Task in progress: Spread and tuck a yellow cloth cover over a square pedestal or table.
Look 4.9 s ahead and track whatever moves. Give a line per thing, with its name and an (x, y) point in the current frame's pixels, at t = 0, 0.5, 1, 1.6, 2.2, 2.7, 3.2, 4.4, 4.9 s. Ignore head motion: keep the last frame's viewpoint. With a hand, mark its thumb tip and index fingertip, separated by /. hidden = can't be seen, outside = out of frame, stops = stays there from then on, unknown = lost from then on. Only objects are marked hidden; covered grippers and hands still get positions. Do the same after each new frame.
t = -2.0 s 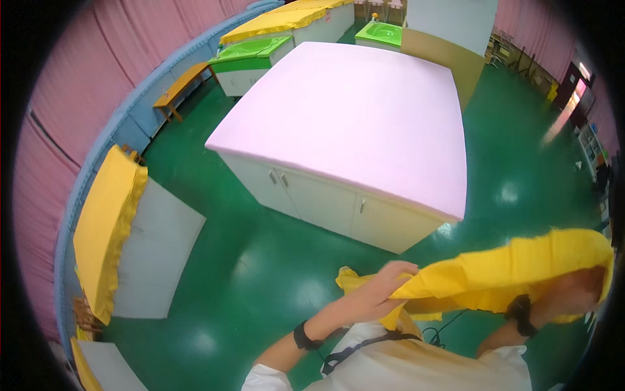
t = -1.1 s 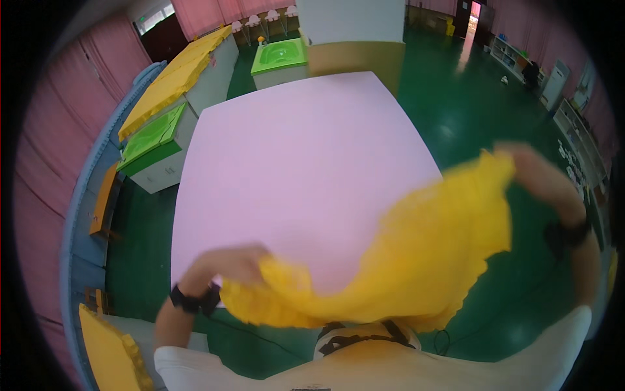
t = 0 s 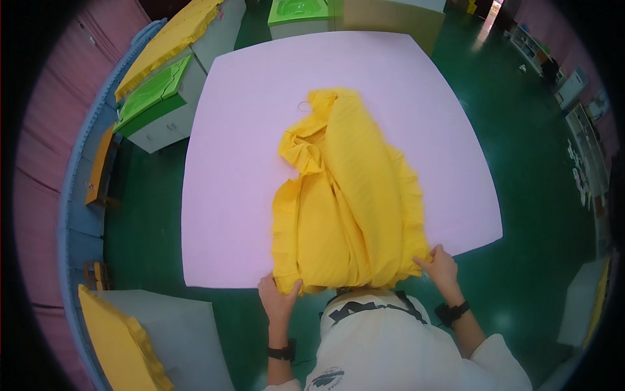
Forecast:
yellow ruffled cloth cover: (347, 195) (341, 211) (350, 184) (367, 201) (360, 202) (340, 203) (348, 196) (306, 225) (314, 214)
left hand: (297, 281)/(274, 275) (218, 268)/(219, 264) (121, 187)/(118, 180) (234, 253)/(212, 242) (201, 268)/(196, 266) (122, 160)/(115, 147) (250, 284)/(246, 287) (145, 228)/(152, 229) (209, 274)/(185, 265)
right hand: (419, 261)/(433, 259) (475, 218)/(474, 217) (532, 129)/(538, 118) (480, 242)/(499, 240) (512, 241)/(508, 249) (552, 177)/(548, 169) (465, 252)/(483, 245) (487, 285)/(482, 281) (425, 280)/(424, 280)

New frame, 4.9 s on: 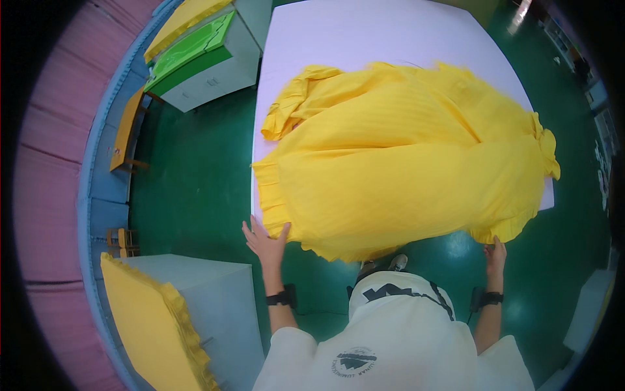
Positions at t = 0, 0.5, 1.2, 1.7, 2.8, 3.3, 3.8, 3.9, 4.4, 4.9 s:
yellow ruffled cloth cover: (410, 158) (403, 157) (407, 155) (402, 154) (405, 151) (399, 165) (404, 163) (413, 159) (475, 153) (478, 154)
left hand: (283, 225)/(252, 217) (291, 241)/(292, 244) (198, 115)/(202, 120) (259, 191)/(252, 185) (278, 174)/(264, 180) (227, 231)/(223, 230) (249, 243)/(244, 245) (262, 247)/(253, 249) (452, 193)/(445, 176) (446, 192)/(431, 173)
right hand: (495, 235)/(493, 236) (496, 231)/(492, 230) (525, 242)/(521, 237) (474, 238)/(468, 244) (464, 230)/(461, 240) (447, 255)/(444, 258) (502, 249)/(502, 246) (517, 234)/(518, 231) (533, 175)/(531, 178) (540, 222)/(537, 223)

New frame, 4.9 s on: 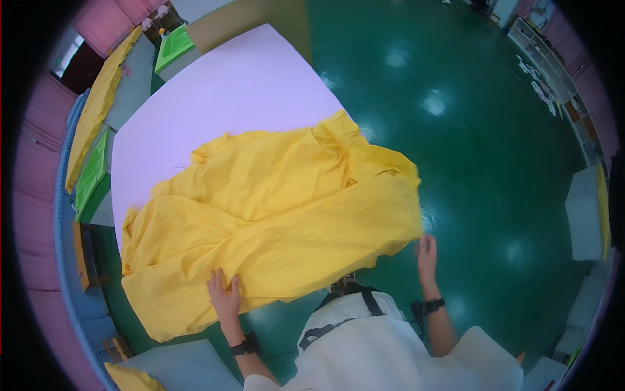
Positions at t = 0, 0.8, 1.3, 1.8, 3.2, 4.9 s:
yellow ruffled cloth cover: (266, 223) (267, 219) (267, 219) (259, 226) (272, 202) (253, 158)
left hand: (237, 280)/(219, 269) (317, 260)/(301, 252) (364, 150)/(352, 152) (348, 137)/(342, 144) (363, 85)/(361, 82) (388, 115)/(386, 115)
right hand: (419, 239)/(421, 237) (413, 202)/(408, 185) (448, 163)/(443, 159) (451, 119)/(448, 120) (314, 125)/(320, 135) (255, 64)/(250, 71)

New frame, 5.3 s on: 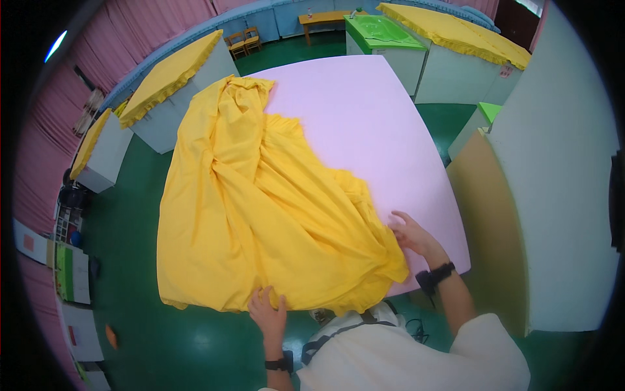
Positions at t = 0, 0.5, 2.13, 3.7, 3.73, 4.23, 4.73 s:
yellow ruffled cloth cover: (264, 210) (270, 214) (303, 229) (326, 235) (328, 235) (327, 236) (335, 235)
left hand: (281, 300)/(269, 289) (279, 301)/(269, 290) (272, 301)/(263, 289) (256, 301)/(247, 290) (257, 301)/(248, 290) (258, 293)/(247, 287) (261, 292)/(249, 288)
right hand: (390, 226)/(389, 219) (375, 221)/(382, 227) (432, 223)/(428, 213) (445, 288)/(448, 289) (448, 284)/(451, 286) (425, 252)/(426, 246) (444, 256)/(446, 255)

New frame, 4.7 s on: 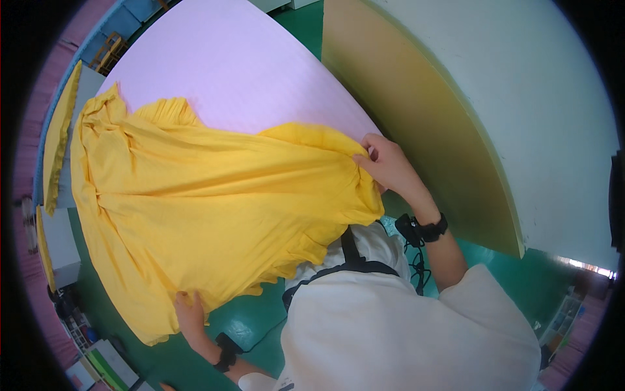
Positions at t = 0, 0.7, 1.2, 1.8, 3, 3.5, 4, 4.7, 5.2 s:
yellow ruffled cloth cover: (200, 205) (191, 206) (191, 206) (191, 206) (198, 198) (204, 190) (195, 194) (192, 192) (196, 196)
left hand: (193, 293)/(184, 294) (361, 293)/(357, 248) (351, 284)/(353, 253) (258, 256)/(244, 241) (262, 262)/(231, 242) (261, 262)/(230, 243) (239, 274)/(215, 275) (229, 282)/(229, 278) (259, 286)/(251, 278)
right hand: (359, 159)/(363, 156) (396, 118)/(370, 185) (202, 257)/(230, 257) (330, 289)/(328, 285) (349, 127)/(362, 116) (406, 143)/(409, 145) (379, 121)/(386, 109) (389, 101)/(397, 105) (401, 152)/(412, 149)

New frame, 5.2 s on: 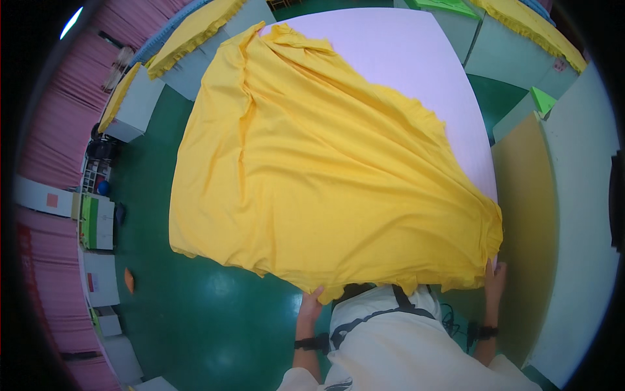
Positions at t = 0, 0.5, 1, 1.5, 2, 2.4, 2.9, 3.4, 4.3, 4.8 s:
yellow ruffled cloth cover: (312, 176) (311, 181) (307, 159) (298, 139) stops
left hand: (319, 284)/(314, 274) (327, 281)/(322, 274) (296, 301)/(299, 298) (300, 342)/(303, 342) (251, 343)/(253, 344) (203, 307)/(205, 307) (181, 239)/(184, 240) (176, 222)/(177, 224) (180, 132)/(182, 132) (207, 89)/(208, 90)
right hand: (489, 261)/(495, 263) (486, 277)/(481, 283) (467, 245)/(473, 231) (272, 264)/(263, 242) (208, 250)/(206, 231) (203, 238)/(208, 221) (198, 239)/(203, 232) (172, 184)/(173, 184) (175, 88)/(177, 86) (212, 65)/(217, 61)

